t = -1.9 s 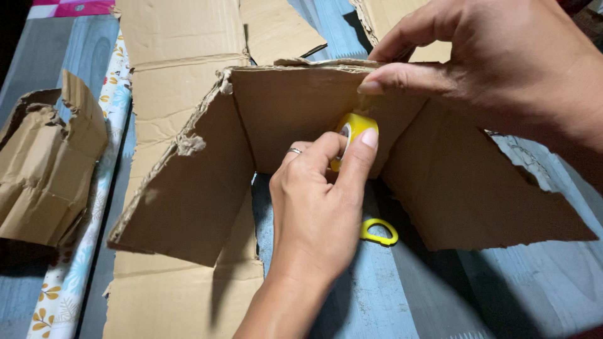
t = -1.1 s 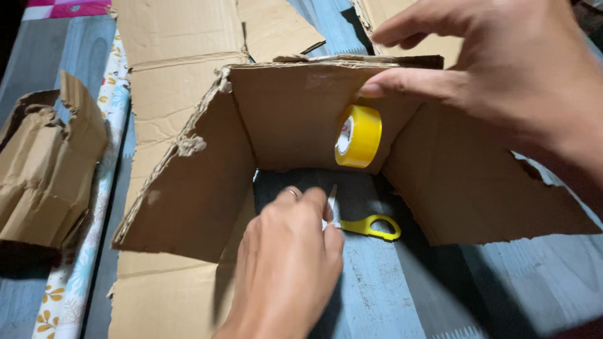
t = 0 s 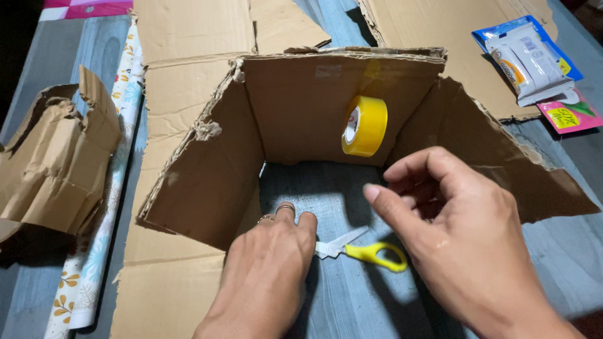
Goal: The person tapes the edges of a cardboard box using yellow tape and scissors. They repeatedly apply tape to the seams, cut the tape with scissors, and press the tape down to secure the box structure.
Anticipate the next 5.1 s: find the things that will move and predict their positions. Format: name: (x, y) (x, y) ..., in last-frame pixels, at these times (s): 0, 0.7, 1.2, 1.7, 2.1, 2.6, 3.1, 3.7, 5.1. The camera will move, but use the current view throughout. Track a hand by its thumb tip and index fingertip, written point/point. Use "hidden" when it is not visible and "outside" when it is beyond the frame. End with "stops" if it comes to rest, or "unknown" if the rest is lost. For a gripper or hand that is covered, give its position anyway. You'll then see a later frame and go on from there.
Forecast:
yellow-handled scissors: (343, 250) (354, 256) (393, 205) (392, 221) (411, 191) (404, 217) (382, 122) (409, 146) (461, 126)
left hand: (288, 252)/(297, 236) (314, 272)/(322, 266) (404, 239)/(380, 218) (316, 162)/(324, 159) (360, 228)/(352, 222) (383, 219)/(400, 213) (379, 140)/(377, 155) (387, 113)/(415, 139) (364, 163)/(337, 150)
right hand: (378, 194)/(396, 186) (470, 193)/(453, 186) (441, 229)/(427, 189) (424, 226)/(416, 208) (431, 214)/(434, 188) (427, 221)/(420, 195) (415, 235)/(409, 203) (411, 254)/(409, 205) (527, 179)/(527, 141)

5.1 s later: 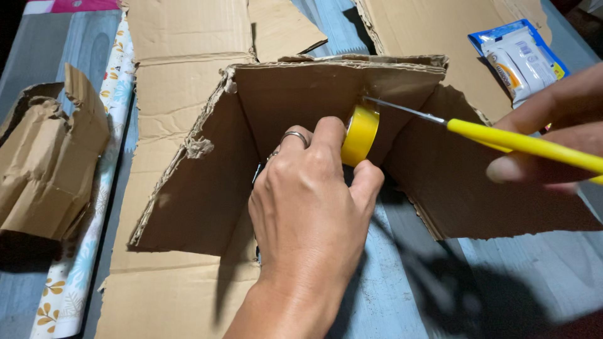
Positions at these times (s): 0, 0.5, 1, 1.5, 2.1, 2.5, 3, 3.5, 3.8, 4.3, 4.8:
yellow tape roll: (358, 135) (348, 188) hidden hidden hidden (336, 246) stops
yellow-handled scissors: (457, 126) (423, 178) (386, 232) (360, 229) (352, 226) stops
three-sided cardboard box: (322, 105) (322, 105) (373, 129) (379, 125) (370, 128) (332, 121) (335, 121) (343, 92) (339, 95) (342, 92) (329, 88)
left hand: (363, 164)/(335, 151) (335, 207)/(324, 183) (376, 74)/(376, 30) (383, 76)/(374, 61) (369, 78)/(370, 59) (235, 24)/(243, 13) (228, 124)/(246, 119) (230, 86)/(274, 82) (234, 92)/(276, 80) (237, 86)/(288, 59) (217, 74)/(269, 59)
right hand: (521, 180)/(521, 141) (491, 226)/(478, 165) (431, 275)/(432, 235) (399, 269)/(389, 264) (400, 80)/(398, 52) (437, 84)/(427, 34) (461, 160)/(448, 139) (477, 113)/(433, 110) (458, 100)/(426, 99) (488, 70)/(403, 81) (493, 57)/(403, 74)

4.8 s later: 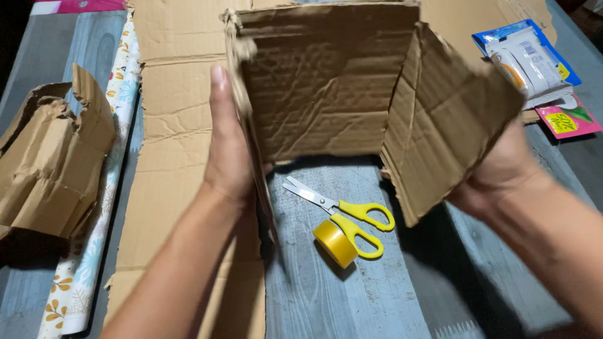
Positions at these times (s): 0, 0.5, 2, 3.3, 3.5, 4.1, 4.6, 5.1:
three-sided cardboard box: (325, 85) (328, 143) (328, 160) (333, 111) (336, 117) (339, 118) (336, 120) (328, 149)
flat rectangular cardboard piece: (294, 36) (294, 36) (294, 36) (294, 36) (294, 36) (294, 36) (306, 27) (324, 12)
left hand: (216, 72)/(269, 60) (230, 74)/(281, 113) (225, 25)/(254, 52) (281, 58)/(274, 70) (278, 56)/(271, 67) (271, 57)/(268, 64) (259, 42)/(261, 48) (156, 14)/(168, 9)
right hand: (484, 53)/(398, 72) (448, 61)/(381, 120) (424, 77)/(469, 27) (397, 57)/(399, 39) (401, 65)/(404, 47) (404, 67)/(405, 48) (400, 70)/(410, 47) (428, 71)/(463, 23)

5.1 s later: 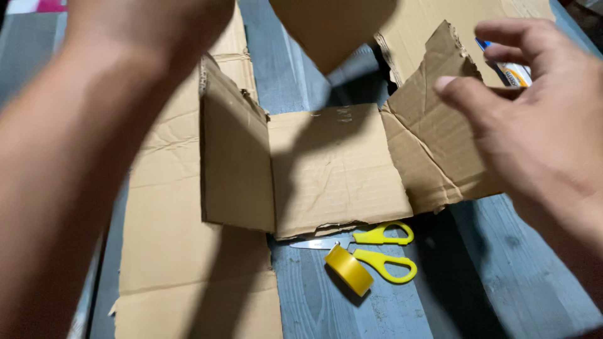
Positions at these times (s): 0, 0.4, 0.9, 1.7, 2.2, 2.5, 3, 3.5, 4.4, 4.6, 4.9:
three-sided cardboard box: (336, 169) (334, 177) (338, 190) (334, 226) (335, 215) (333, 215) (327, 208) (321, 180) (324, 179) (329, 182) (332, 161)
flat rectangular cardboard piece: (332, 24) (266, 42) (368, 65) (378, 125) (373, 113) (372, 115) (370, 105) (448, 80) hidden hidden hidden
left hand: (144, 25)/(156, 18) (93, 101)/(93, 69) (216, 159)/(218, 129) (223, 196)/(248, 158) (249, 98)/(254, 94) (242, 87)/(253, 92) (214, 60)/(257, 98) (226, 76)/(279, 130) (239, 79)/(264, 116) (254, 88)/(266, 115) (229, 103)/(262, 89)
right hand: (446, 85)/(485, 32) (553, 52)/(468, 79) (502, 110)/(434, 93) (518, 116)/(492, 125) (498, 90)/(477, 89) (514, 87)/(476, 95) (524, 78)/(438, 95) (510, 124)/(446, 135) (452, 113)/(403, 127) (454, 119)/(397, 138) (496, 109)/(415, 137)

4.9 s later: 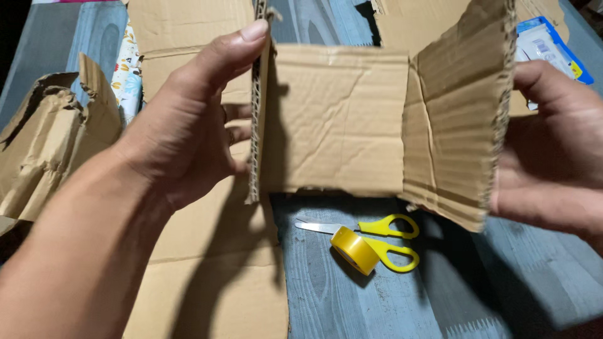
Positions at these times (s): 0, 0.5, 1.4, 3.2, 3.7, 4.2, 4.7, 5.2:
three-sided cardboard box: (337, 121) (331, 78) (342, 100) hidden (357, 71) (367, 109) (365, 109) (358, 105)
left hand: (247, 44)/(274, 56) (179, 17)/(291, 33) (251, 126)/(269, 89) unknown
right hand: (491, 68)/(416, 103) (469, 57)/(413, 53) (540, 5)/(397, 45) (392, 138)/(389, 132) (530, 106)/(519, 87) (440, 70)/(429, 46) (436, 104)/(411, 59) (334, 258)/(336, 212)

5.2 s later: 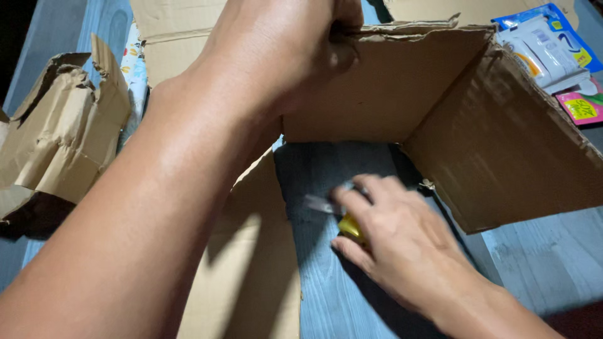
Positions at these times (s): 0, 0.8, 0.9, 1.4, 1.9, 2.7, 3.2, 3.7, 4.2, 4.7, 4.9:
yellow tape roll: (352, 229) (450, 54) (454, 45) (445, 46) (424, 65) (417, 87) (403, 92) (405, 75) (399, 91) (387, 86) (387, 85)
three-sided cardboard box: (367, 89) (353, 98) (358, 98) (350, 100) (344, 111) (341, 117) (337, 128) (344, 116) (335, 119) (328, 116) (330, 117)
left hand: (345, 54)/(350, 29) (350, 56)/(354, 36) (345, 61)/(359, 49) (352, 42)/(359, 40) (403, 48)/(391, 49) (404, 57)/(377, 56) (381, 99)/(369, 55) (375, 83)/(365, 47) (382, 89)/(370, 49) (383, 90)/(363, 50) (376, 87)/(365, 45)
right hand: (342, 243)/(343, 198) (462, 54)/(444, 23) (468, 37)/(442, 19) (455, 33)/(407, 44) (425, 83)/(434, 53) (400, 92)/(428, 68) (391, 96)/(398, 60) (401, 116)/(404, 85) (408, 89)/(436, 42) (448, 67)/(414, 76) (434, 78)/(395, 76)

